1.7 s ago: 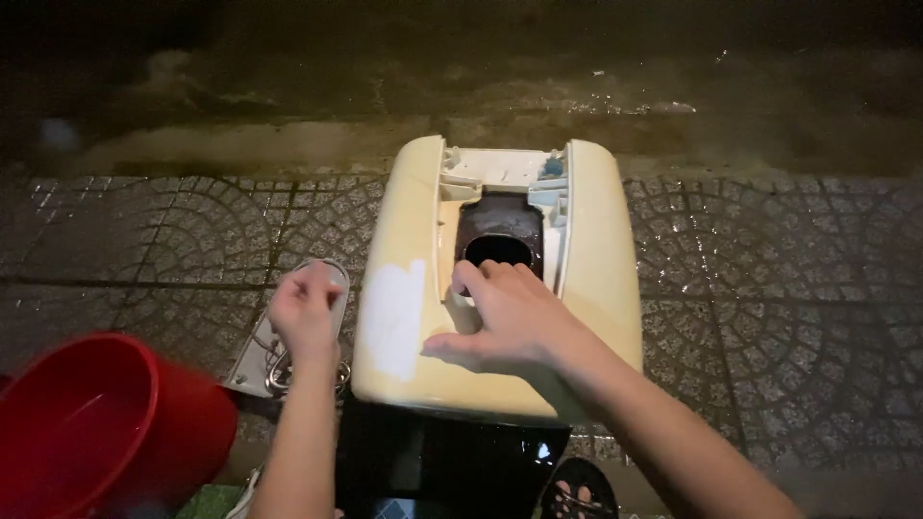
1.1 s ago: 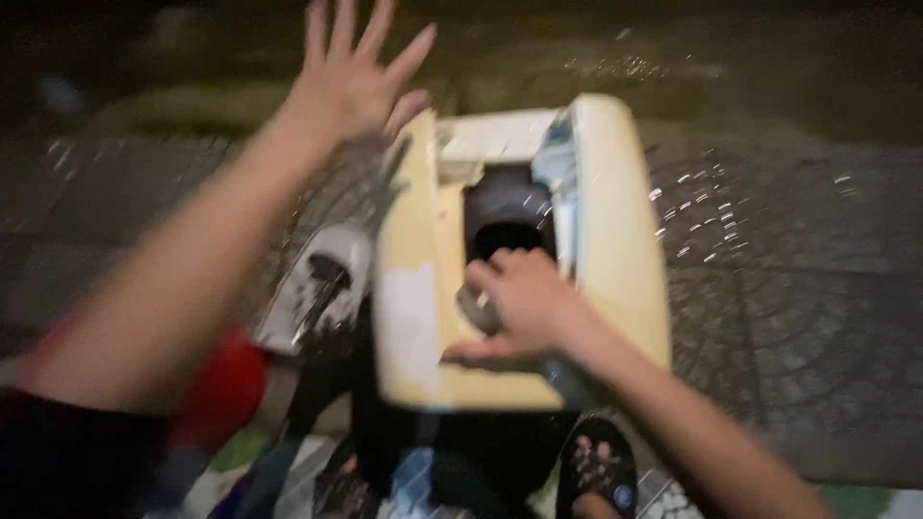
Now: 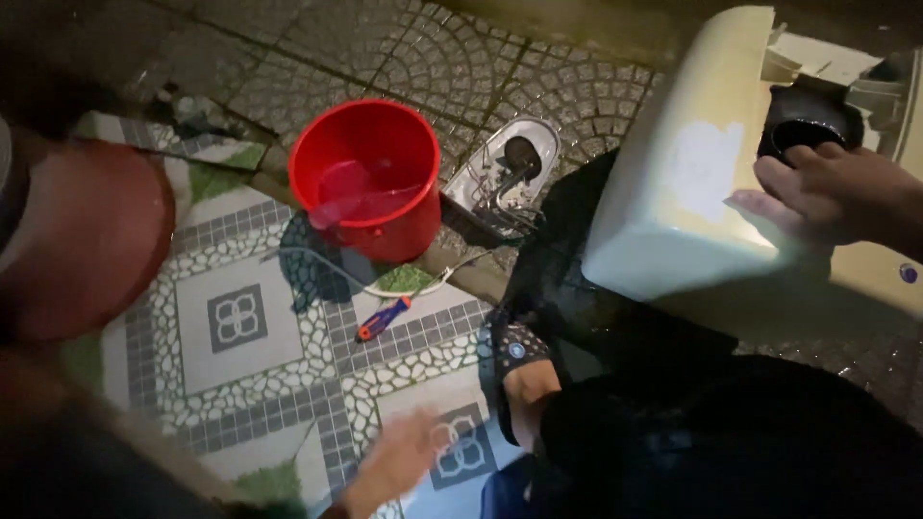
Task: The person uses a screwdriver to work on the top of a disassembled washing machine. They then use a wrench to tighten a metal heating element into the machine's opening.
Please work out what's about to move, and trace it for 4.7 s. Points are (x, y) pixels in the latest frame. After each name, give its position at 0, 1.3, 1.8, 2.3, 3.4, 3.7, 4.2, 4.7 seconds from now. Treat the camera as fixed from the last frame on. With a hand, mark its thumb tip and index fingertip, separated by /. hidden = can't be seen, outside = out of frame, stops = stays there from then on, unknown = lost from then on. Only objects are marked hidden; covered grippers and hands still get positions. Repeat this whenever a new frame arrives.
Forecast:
blue and orange screwdriver: (384, 319) (772, 22) (737, 68) outside outside outside outside outside
metal screwdriver shaft: (428, 288) (800, 47) (784, 108) hidden outside outside outside outside
left hand: (424, 446)/(436, 426) (760, 43)/(737, 20) (730, 51)/(700, 49) outside outside outside outside outside
right hand: (767, 204)/(742, 184) (855, 85)/(907, 58) (878, 93)/(921, 68) (852, 22)/(835, 56) (883, 3)/(877, 46) outside outside outside

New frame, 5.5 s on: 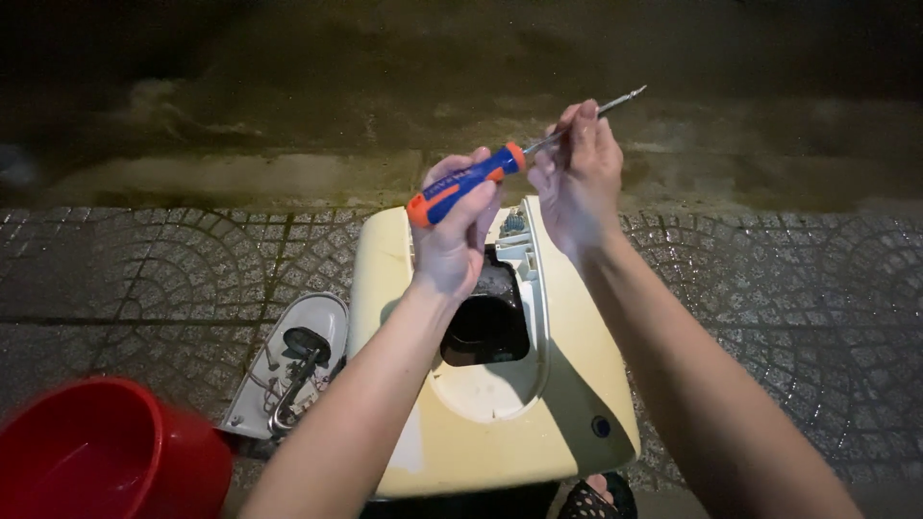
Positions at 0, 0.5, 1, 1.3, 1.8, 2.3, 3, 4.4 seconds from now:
blue and orange screwdriver: (467, 183) (546, 248) (525, 254) (525, 251) (519, 250) (513, 300) (404, 272) (480, 316)
metal screwdriver shaft: (583, 120) (569, 116) (577, 178) (578, 175) (567, 193) (554, 249) (441, 195) (487, 276)
left hand: (489, 182)/(462, 161) (560, 263)/(579, 238) (525, 284)/(523, 243) (525, 269)/(524, 235) (519, 266)/(518, 235) (507, 276)/(511, 262) (415, 284)/(398, 254) (488, 316)/(490, 293)
right hand: (597, 103)/(565, 118) (573, 107)/(548, 102) (659, 61)/(638, 117) (708, 59)/(668, 114) (686, 72)/(645, 131) (674, 130)/(631, 193) (535, 194)/(539, 181) (543, 239)/(568, 214)

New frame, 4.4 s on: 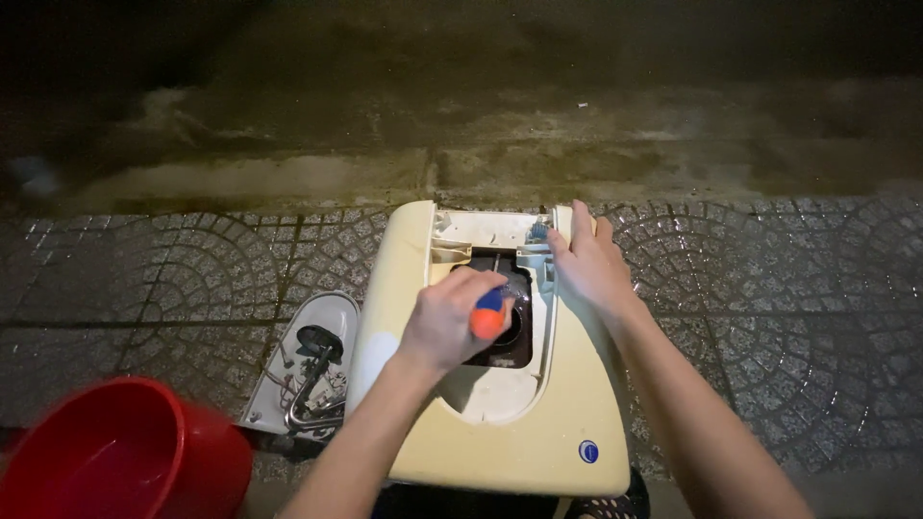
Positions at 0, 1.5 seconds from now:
blue and orange screwdriver: (490, 306) (445, 310)
metal screwdriver shaft: (496, 267) (508, 303)
left hand: (498, 305)/(499, 283) (469, 324)/(475, 304)

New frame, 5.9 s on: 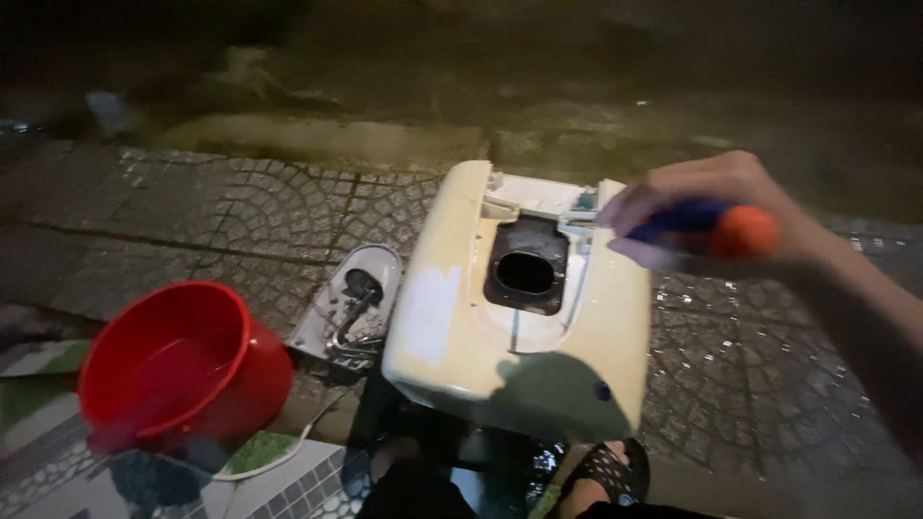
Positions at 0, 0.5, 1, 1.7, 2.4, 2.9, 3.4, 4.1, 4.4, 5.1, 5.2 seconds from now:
blue and orange screwdriver: (689, 226) (661, 234) (678, 201) (471, 200) (504, 208) (473, 151) (472, 149) (484, 218) (491, 232) (401, 219) (406, 225)
metal screwdriver shaft: hidden hidden hidden (547, 228) (562, 230) (530, 244) (537, 245) (548, 246) (555, 251) (482, 209) (489, 193)
right hand: (644, 262)/(626, 236) (619, 253)/(612, 240) (624, 249)/(627, 216) (584, 168)/(618, 136) (583, 199)/(632, 174) (586, 199)/(632, 171) (584, 202)/(631, 173) (586, 205)/(629, 176) (583, 207)/(626, 178) (563, 255)/(601, 216) (557, 275)/(594, 225)

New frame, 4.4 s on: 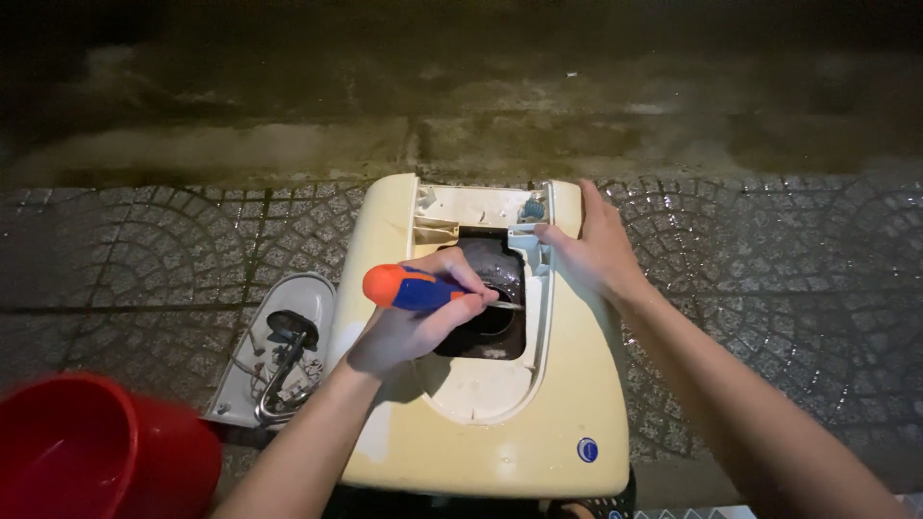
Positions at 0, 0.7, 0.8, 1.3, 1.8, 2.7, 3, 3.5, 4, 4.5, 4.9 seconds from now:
blue and orange screwdriver: (420, 291) (311, 276) (318, 282) (422, 278) (426, 263) (377, 305) (365, 223) (497, 317) (490, 207) (454, 177) (346, 153)
metal screwdriver shaft: (500, 304) (411, 249) (416, 228) (453, 244) (493, 261) (448, 350) (410, 297) hidden hidden hidden (437, 217)
left hand: (490, 297)/(487, 295) (372, 248)/(374, 251) (372, 236)/(372, 238) (467, 261)/(460, 244) (486, 265)/(484, 256) (438, 335)/(440, 332) (416, 251)/(408, 262) (498, 301)/(503, 288) (475, 217)/(482, 194) (458, 183)/(459, 162) (407, 158)/(391, 184)
right hand: (530, 229)/(574, 185) (513, 290)/(551, 236) (508, 314)/(544, 246) (534, 309)/(544, 239) (538, 309)/(545, 236) (542, 307)/(550, 237) (540, 308)/(547, 236) (537, 309)/(545, 236) (595, 284)/(546, 229) (548, 133)/(534, 108) (517, 184)/(509, 173)

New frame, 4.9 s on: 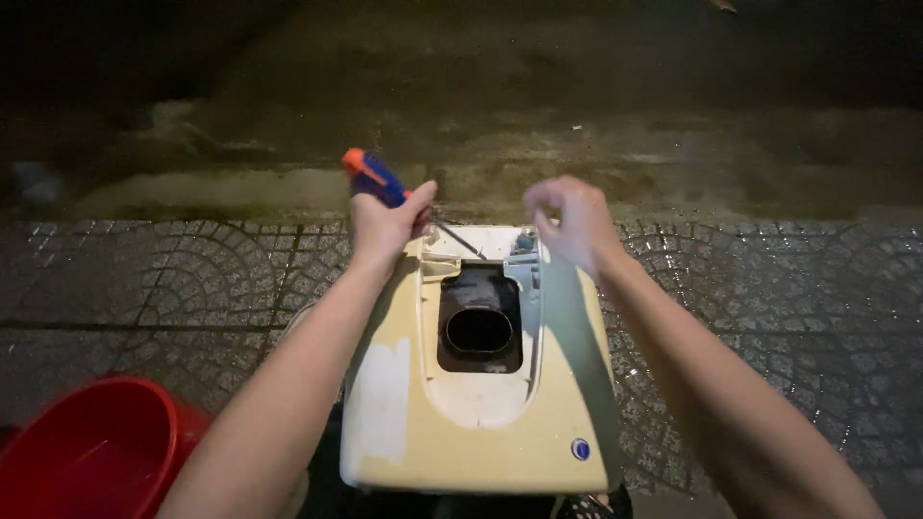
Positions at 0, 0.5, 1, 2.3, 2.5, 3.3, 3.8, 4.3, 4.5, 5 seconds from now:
blue and orange screwdriver: (381, 182) (360, 212) (419, 227) (472, 261) (489, 218) (355, 234) (328, 231) (372, 247) (418, 241) (476, 227)
metal screwdriver shaft: (456, 239) (438, 250) (482, 249) (509, 334) (491, 318) (460, 247) (406, 254) hidden hidden hidden
left hand: (433, 188)/(418, 210) (388, 193)/(390, 228) (473, 242)/(454, 234) (506, 287)/(507, 302) (507, 268)/(505, 284) (387, 203)/(409, 224) (337, 209)/(364, 226) (416, 253)/(410, 270) (460, 264)/(451, 277) (108, 484)/(88, 487)
right hand: (527, 213)/(520, 203) (523, 229)/(530, 213) (529, 222)/(531, 203) (524, 221)/(526, 204) (526, 222)/(528, 206) (501, 265)/(506, 247) (446, 398)/(487, 368) (460, 351)/(473, 325) (476, 351)/(465, 300) (500, 283)/(509, 308)

